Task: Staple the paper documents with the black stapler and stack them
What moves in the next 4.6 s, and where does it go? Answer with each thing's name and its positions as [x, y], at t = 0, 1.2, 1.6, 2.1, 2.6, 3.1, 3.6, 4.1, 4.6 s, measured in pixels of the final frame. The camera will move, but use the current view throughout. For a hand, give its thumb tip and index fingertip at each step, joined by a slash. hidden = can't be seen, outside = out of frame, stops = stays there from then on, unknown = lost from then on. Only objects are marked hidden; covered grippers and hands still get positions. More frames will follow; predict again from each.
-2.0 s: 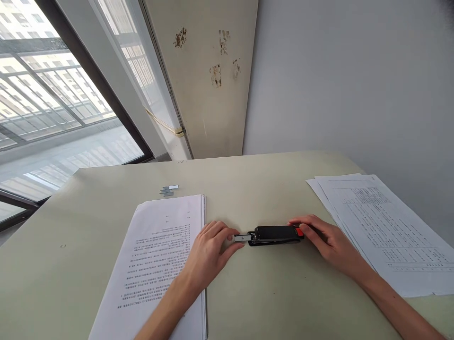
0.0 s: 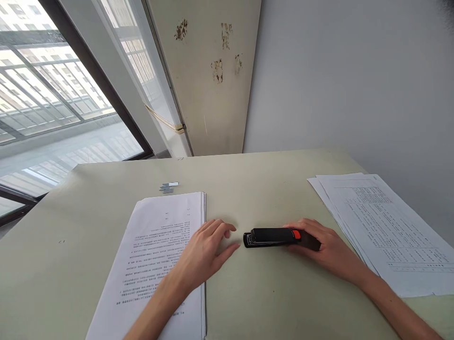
left hand: [239, 244]/[237, 234] [199, 237]/[188, 253] [198, 237]/[188, 252] [199, 238]/[188, 253] [199, 237]/[189, 253] [247, 245]/[241, 236] [246, 242]/[242, 238] [231, 244]/[228, 241] [206, 252]/[209, 239]
right hand: [289, 244]/[283, 232] [288, 246]/[284, 234] [299, 231]/[284, 233] [298, 230]/[284, 235] [296, 230]/[285, 235] [299, 231]/[286, 235] [288, 243]/[283, 234] stops

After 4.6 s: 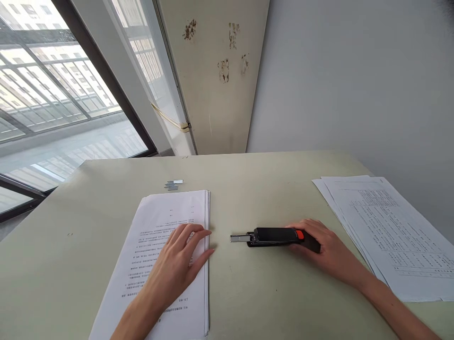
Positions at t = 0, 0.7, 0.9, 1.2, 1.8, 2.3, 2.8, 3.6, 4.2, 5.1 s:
strip of silver staples: [178, 181] [178, 181] [178, 181] [180, 181] [224, 210] [232, 220] [238, 234] [235, 241] [238, 240] [239, 239]
left hand: [210, 248]/[212, 235] [174, 185]/[175, 184] [178, 180]/[180, 179] [184, 179]/[181, 182] [229, 207]/[226, 216] [233, 219]/[235, 226] [239, 222]/[228, 251] [226, 231]/[227, 252] [209, 231]/[214, 245] [234, 260]/[238, 236]
right hand: [290, 242]/[286, 234] [290, 242]/[286, 234] [289, 242]/[286, 234] [289, 242]/[286, 234] [289, 242]/[286, 234] [289, 242]/[286, 234] [291, 247]/[290, 220] [246, 242]/[242, 238] [246, 239]/[243, 238] [277, 243]/[270, 234]

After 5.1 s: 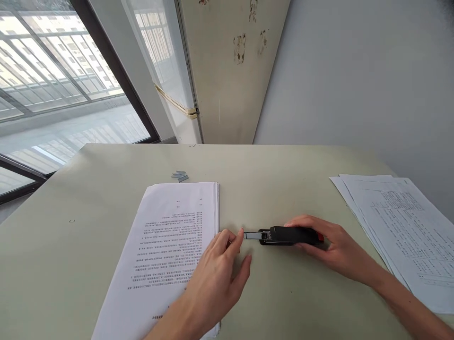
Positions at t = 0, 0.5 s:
strip of silver staples: [253, 235] [263, 233]
left hand: [248, 257]/[251, 232] [264, 258]/[265, 244]

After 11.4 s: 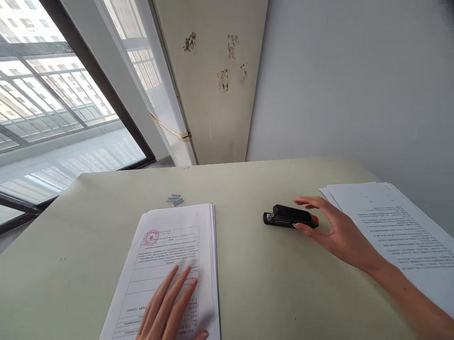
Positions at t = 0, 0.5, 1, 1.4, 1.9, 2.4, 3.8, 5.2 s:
black stapler with red button: [291, 217] [291, 218] [286, 234] [284, 241] [284, 241] [284, 242] [290, 282] [342, 285]
right hand: [298, 222]/[297, 203] [291, 222]/[291, 213] [286, 238]/[285, 229] [280, 249]/[276, 233] [306, 230]/[296, 231] [307, 232]/[296, 236] [290, 251]/[291, 263] [326, 238]/[317, 243]

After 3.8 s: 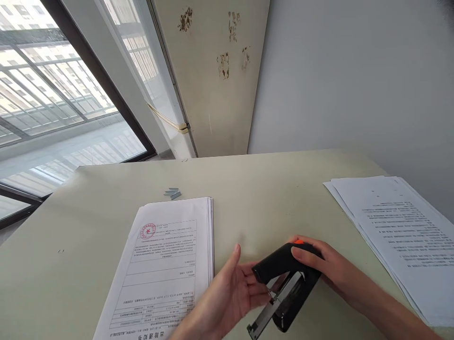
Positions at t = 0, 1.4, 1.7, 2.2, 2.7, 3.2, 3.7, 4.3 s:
black stapler with red button: [287, 279] [344, 284] [355, 303] [374, 302] [377, 302] [330, 265] [297, 233] [287, 242]
strip of silver staples: hidden hidden [270, 206] [310, 206] [342, 207] [338, 209] stops
left hand: [243, 242]/[278, 264] [270, 263]/[279, 264] [283, 203]/[288, 214] [339, 201]/[346, 197] [343, 212]/[351, 205] [281, 193]/[283, 193] [262, 250]/[258, 238] [245, 252]/[246, 249]
right hand: [289, 248]/[290, 259] [328, 235]/[317, 240] [331, 254]/[312, 253] [344, 253]/[321, 254] [347, 248]/[325, 250] [339, 223]/[312, 224] [312, 233]/[309, 225] [299, 243]/[293, 232]

